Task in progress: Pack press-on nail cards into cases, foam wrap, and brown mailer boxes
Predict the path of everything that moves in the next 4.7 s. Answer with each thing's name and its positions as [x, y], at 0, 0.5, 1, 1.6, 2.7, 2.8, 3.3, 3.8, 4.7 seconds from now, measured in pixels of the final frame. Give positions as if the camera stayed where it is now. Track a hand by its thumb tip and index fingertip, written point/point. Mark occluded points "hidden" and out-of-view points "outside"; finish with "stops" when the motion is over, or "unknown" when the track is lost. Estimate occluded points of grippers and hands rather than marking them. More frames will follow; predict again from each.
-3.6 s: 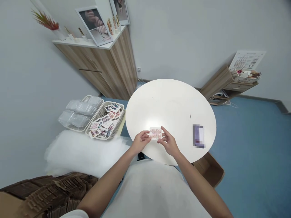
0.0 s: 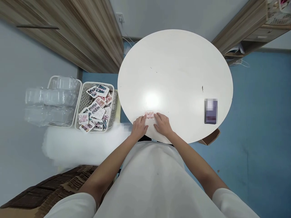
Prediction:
pink press-on nail card: [150, 116] [147, 113] [133, 104] [131, 101] stops
left hand: [147, 125]/[146, 115] [147, 126]/[146, 117] [135, 117]/[132, 108] [133, 115]/[130, 105] [138, 130]/[135, 122] [139, 135]/[136, 128] [124, 159]/[121, 150] [86, 153]/[82, 141] [26, 109]/[46, 102]
right hand: [155, 124]/[154, 114] [152, 126]/[150, 118] [139, 117]/[137, 109] [136, 114]/[135, 107] [152, 126]/[147, 118] [155, 129]/[150, 120] [144, 135]/[137, 128] [96, 138]/[89, 130] [55, 97]/[54, 88]

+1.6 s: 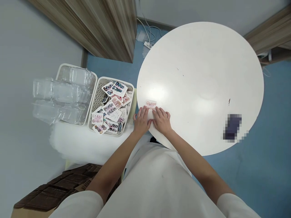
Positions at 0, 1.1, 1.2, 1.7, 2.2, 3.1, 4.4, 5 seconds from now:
clear hinged plastic case: hidden hidden hidden hidden hidden [61, 93] [135, 147] [197, 166]
left hand: [151, 120]/[148, 109] [155, 137]/[152, 129] [156, 143]/[153, 135] [141, 169]/[138, 159] [111, 170]/[103, 152] [38, 107]/[59, 97] [125, 160]/[121, 137] [188, 177]/[189, 155]
right hand: [155, 120]/[154, 111] [171, 137]/[168, 127] [175, 140]/[171, 131] [165, 147]/[159, 140] [120, 151]/[112, 141] [69, 93]/[67, 81] [147, 160]/[152, 139] [207, 180]/[210, 156]

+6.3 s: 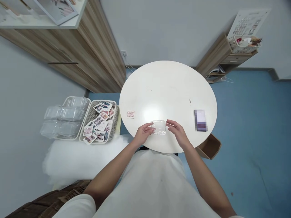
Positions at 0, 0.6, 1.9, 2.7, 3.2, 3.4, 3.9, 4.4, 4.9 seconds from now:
clear hinged plastic case: [159, 127] [159, 125] [168, 135] [176, 123] [175, 124] [175, 124] [173, 126] [173, 127] [171, 127]
left hand: [154, 130]/[154, 124] [157, 131]/[155, 125] [166, 143]/[165, 126] [176, 132]/[171, 118] [171, 129]/[168, 120] [170, 130]/[169, 126] [171, 137]/[169, 132] [170, 137]/[168, 131] [168, 135]/[165, 128]
right hand: [169, 127]/[167, 121] [165, 127]/[166, 123] [171, 144]/[173, 128] [178, 132]/[176, 119] [177, 133]/[176, 120] [178, 131]/[176, 119] [179, 117]/[176, 124] [181, 129]/[179, 124] [176, 133]/[176, 127]

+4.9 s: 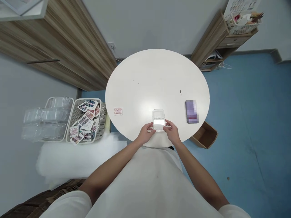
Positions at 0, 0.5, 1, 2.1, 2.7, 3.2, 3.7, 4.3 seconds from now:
pink press-on nail card: [118, 111] [118, 111] [118, 111] [118, 111] [117, 111] [119, 112] [119, 112] [142, 118]
clear hinged plastic case: [159, 122] [158, 119] [158, 117] [158, 114] stops
left hand: [155, 130]/[154, 124] [157, 128]/[156, 122] [157, 129]/[155, 121] [156, 126]/[153, 118] [116, 117]/[114, 111] [118, 115]/[116, 107] [118, 115]/[115, 108] [139, 124]/[139, 111]
right hand: [164, 127]/[165, 121] [163, 124]/[164, 118] [163, 126]/[164, 119] [165, 123]/[166, 116] [136, 121]/[134, 116] [122, 116]/[122, 107] [122, 118]/[122, 108] [145, 124]/[146, 112]

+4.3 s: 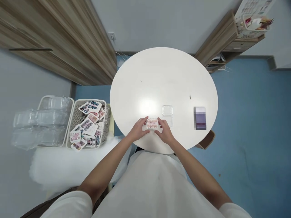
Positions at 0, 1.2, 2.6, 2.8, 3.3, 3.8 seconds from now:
pink press-on nail card: [152, 124] [167, 120] [173, 134] [175, 138] [177, 143] [178, 146]
clear hinged plastic case: [167, 116] [168, 117] [174, 131] [175, 134] [178, 138] [178, 144]
left hand: [149, 131]/[149, 117] [164, 127]/[164, 116] [169, 132]/[165, 127] [169, 136]/[166, 130] [166, 137]/[168, 134] [169, 141]/[171, 139]
right hand: [156, 131]/[157, 118] [170, 126]/[170, 117] [178, 138]/[178, 124] [183, 137]/[179, 126] [185, 132]/[179, 123] [187, 137]/[181, 131]

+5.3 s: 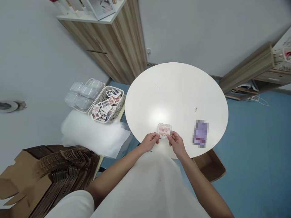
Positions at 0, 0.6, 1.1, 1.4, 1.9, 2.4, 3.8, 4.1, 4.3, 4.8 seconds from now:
pink press-on nail card: [164, 130] [142, 113] [134, 103] stops
clear hinged plastic case: [164, 130] [142, 113] [134, 103] stops
left hand: [160, 136]/[160, 142] [139, 116]/[138, 111] [130, 104]/[130, 102] stops
right hand: [168, 135]/[167, 132] [144, 116]/[149, 112] [134, 107]/[139, 103] [134, 106]/[138, 102] [133, 109]/[139, 102] [136, 112]/[142, 104] [113, 149]/[115, 143] [104, 142]/[105, 135] [100, 135]/[98, 128] [103, 137]/[99, 130]

